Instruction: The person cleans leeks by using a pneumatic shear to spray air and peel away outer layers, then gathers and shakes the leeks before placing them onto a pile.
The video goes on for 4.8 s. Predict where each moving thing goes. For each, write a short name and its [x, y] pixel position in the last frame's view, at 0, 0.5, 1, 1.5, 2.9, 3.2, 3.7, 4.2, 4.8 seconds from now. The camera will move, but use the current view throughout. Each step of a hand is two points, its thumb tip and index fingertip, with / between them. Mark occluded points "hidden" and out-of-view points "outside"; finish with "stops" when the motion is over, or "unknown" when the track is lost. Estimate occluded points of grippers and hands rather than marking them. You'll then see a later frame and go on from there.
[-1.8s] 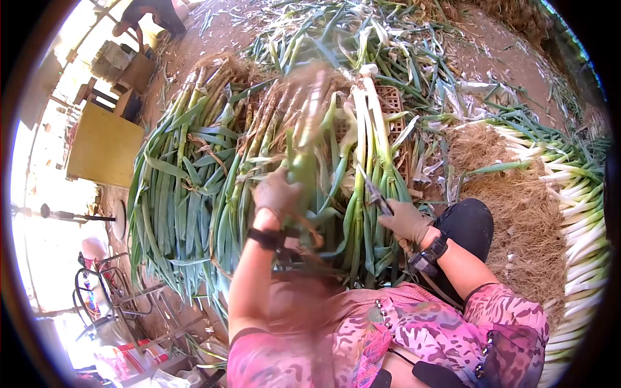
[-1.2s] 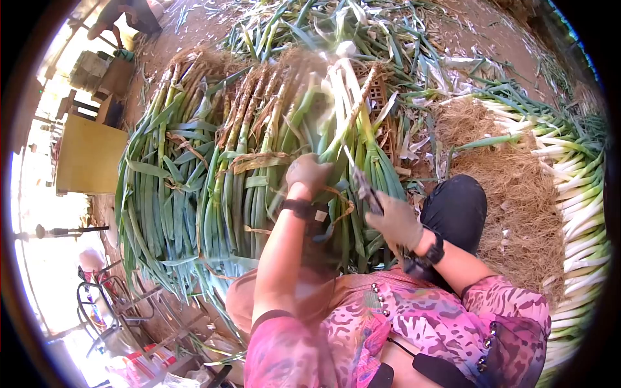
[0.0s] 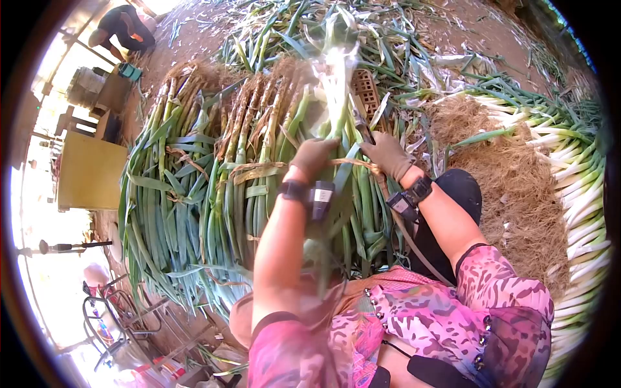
pneumatic air gun with hose: [365, 132] [362, 121] [339, 183] [351, 174] [355, 202] [330, 140] [319, 135] [347, 153] [346, 179]
long leek: [336, 131] [351, 172] [336, 134] stops
long leek: hidden hidden [270, 142] [296, 152] [314, 162] [318, 169] [313, 182] [317, 169] [317, 169]
thick leek: hidden hidden hidden hidden hidden hidden hidden [277, 150] [302, 156]
left hand: [343, 154]/[337, 151] [355, 204]/[345, 202] [286, 169]/[272, 160] [313, 168]/[293, 171] [325, 183]/[314, 180] [326, 191]/[323, 184] [316, 201]/[323, 197] [320, 191]/[309, 203] [302, 179]/[289, 171]
right hand: [360, 143]/[368, 145] [359, 134]/[372, 133] [346, 202]/[353, 191] [352, 190]/[358, 187] [366, 225]/[370, 212] [327, 151]/[339, 153] [321, 152]/[334, 148] [352, 172]/[362, 161] [351, 200]/[360, 191]

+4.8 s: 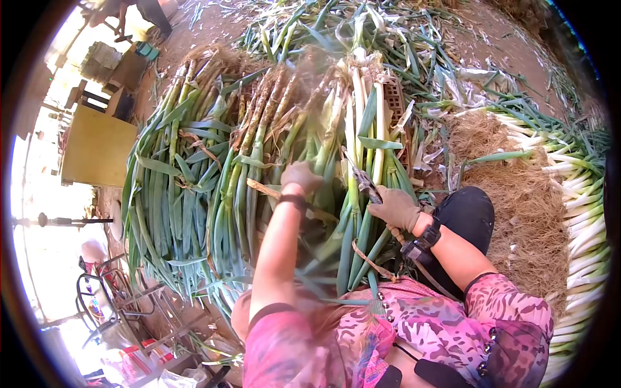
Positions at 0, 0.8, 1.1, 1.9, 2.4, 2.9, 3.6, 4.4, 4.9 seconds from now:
pneumatic air gun with hose: [367, 184] [365, 204] [357, 201] [345, 210] [344, 145] [338, 135] [341, 125] [387, 154] hidden
thick leek: [323, 155] [330, 160] [326, 155] [316, 153] [315, 162] [311, 166] [309, 172] [265, 161] [61, 190]
left hand: [320, 179]/[307, 169] [326, 181]/[320, 179] [326, 177]/[316, 175] [318, 185]/[306, 182] [315, 187]/[304, 187] [313, 194]/[305, 193] [310, 201]/[303, 200] [274, 186]/[269, 186] [80, 223]/[82, 208]
right hand: [370, 207]/[379, 198] [370, 227]/[379, 218] [361, 224]/[371, 215] [352, 235]/[362, 225] [341, 162]/[352, 167] [338, 149]/[349, 149] [339, 140]/[348, 146] [384, 177]/[396, 169] [415, 162]/[429, 143]

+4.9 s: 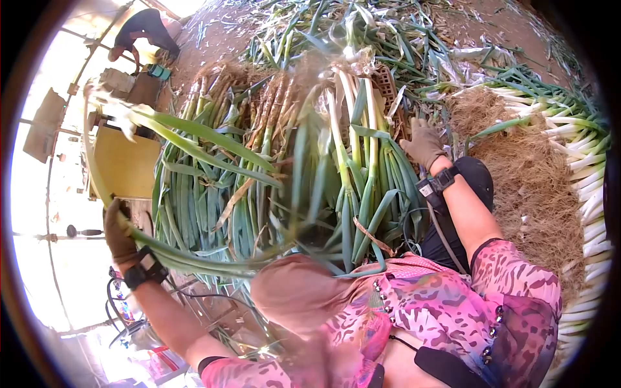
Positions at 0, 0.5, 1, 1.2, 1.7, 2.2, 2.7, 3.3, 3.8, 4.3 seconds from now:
thick leek: [100, 184] [200, 151] [339, 124] [342, 117] [317, 105] [271, 139] [243, 152] hidden hidden hidden
bunch of peeled leeks: hidden hidden [373, 137] [373, 137] [367, 133] [375, 100] [277, 158] [261, 160] [294, 165] [305, 158]
peeled leek skins and leaves: hidden hidden hidden hidden hidden hidden hidden hidden [345, 18] outside
left hand: [116, 209]/[119, 198] [221, 165]/[219, 166] [346, 140]/[338, 141] [347, 129]/[343, 128] [328, 118]/[326, 114] [287, 148]/[288, 149] [259, 152]/[264, 140] [282, 185]/[291, 174] [305, 198]/[316, 185] [319, 184]/[328, 182]
right hand: [403, 139]/[415, 120] [364, 128]/[370, 124] [383, 120]/[387, 119] [367, 119]/[379, 121] [360, 118]/[370, 123] [366, 68]/[374, 78] [264, 170]/[276, 170] [233, 137]/[252, 101] outside outside/[278, 1]

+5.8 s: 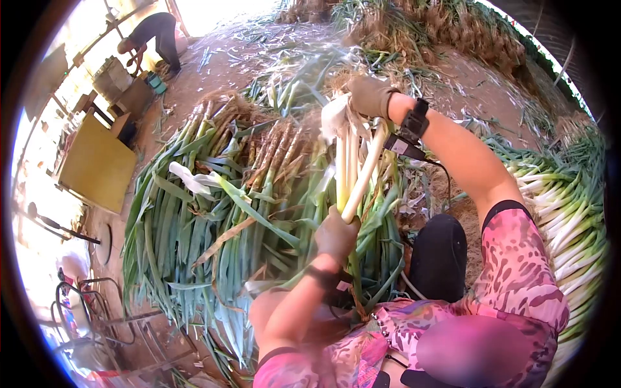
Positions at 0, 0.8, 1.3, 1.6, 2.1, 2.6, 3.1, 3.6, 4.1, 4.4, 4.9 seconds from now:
bunch of peeled leeks: [348, 194] [312, 188] [72, 136] hidden hidden hidden [490, 212] hidden [560, 301] [559, 307] [561, 307]
peeled leek skins and leaves: [340, 112] [461, 45] [483, 243] [445, 38] hidden hidden hidden hidden hidden hidden hidden
left hand: [356, 217]/[339, 217] [325, 207]/[320, 202] [80, 112]/[88, 101] unknown
right hand: [355, 99]/[356, 102] [479, 34]/[480, 29] [496, 254]/[494, 246] [456, 50]/[442, 31] [396, 141]/[388, 132] [481, 283]/[499, 268] [512, 244]/[514, 237] unknown

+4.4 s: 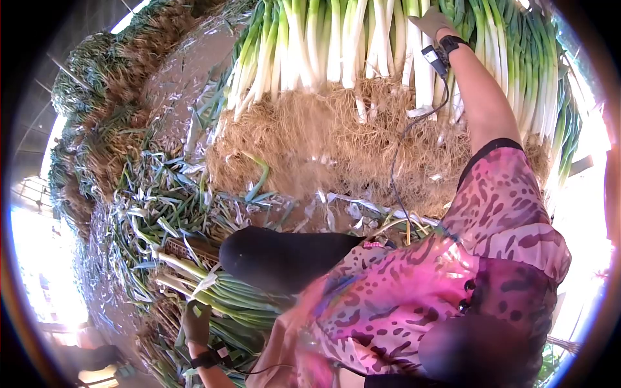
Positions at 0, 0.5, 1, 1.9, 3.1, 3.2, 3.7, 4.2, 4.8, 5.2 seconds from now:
bunch of three leeks: [202, 286] [202, 286] [202, 286] [202, 286] [202, 286] [202, 286] [196, 284] [170, 363] [173, 349] [187, 355]
left hand: [208, 308]/[199, 301] [239, 310]/[237, 307] [302, 186]/[306, 181] [350, 141]/[346, 128] [215, 307]/[219, 308] [209, 310]/[211, 313] [211, 294]/[208, 300] [172, 357]/[175, 355] [177, 351]/[176, 346] [194, 351]/[188, 346]
right hand: [410, 14]/[432, 15] [402, 105]/[424, 82] outside outside [208, 270]/[205, 271] [201, 280]/[204, 281] [193, 281]/[194, 271] [165, 250]/[168, 242] [176, 351]/[180, 341] [146, 345]/[136, 328]

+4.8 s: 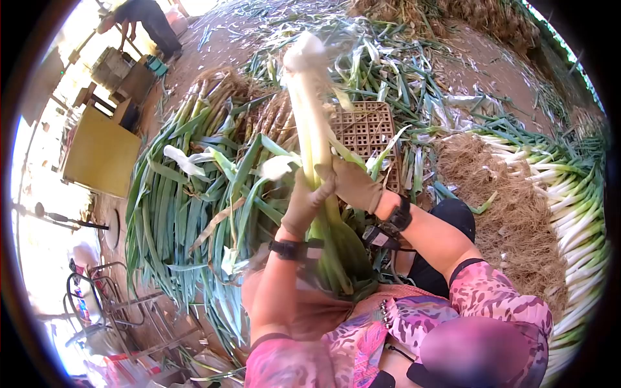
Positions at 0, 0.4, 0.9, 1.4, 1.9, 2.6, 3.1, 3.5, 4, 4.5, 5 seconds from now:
bunch of three leeks: [319, 165] [309, 184] [316, 188] [333, 184] [324, 194] [305, 196] [267, 192] [269, 190] [267, 192] [265, 199] [269, 207]
handful of leek skins and leaves: hidden [347, 165] [326, 121] [304, 62] [404, 26] [422, 31] [345, 135] [325, 149] [318, 140] [339, 123] [380, 139]
left hand: [335, 180]/[328, 170] [331, 200]/[326, 184] [334, 211]/[335, 192] [353, 208]/[346, 197] [341, 214]/[339, 202] [326, 221]/[327, 201] [289, 196]/[285, 188] [293, 196]/[286, 186] [291, 198]/[284, 189] [292, 204]/[284, 190] [297, 216]/[292, 194]
right hand: [319, 170]/[326, 169] [346, 129]/[351, 100] [344, 129]/[337, 111] [300, 85]/[294, 68] [402, 1]/[399, 10] [433, 3]/[434, 8] [355, 139]/[357, 130] [318, 182]/[338, 149] [333, 153]/[334, 145] [347, 138]/[352, 128] [355, 154]/[338, 142]

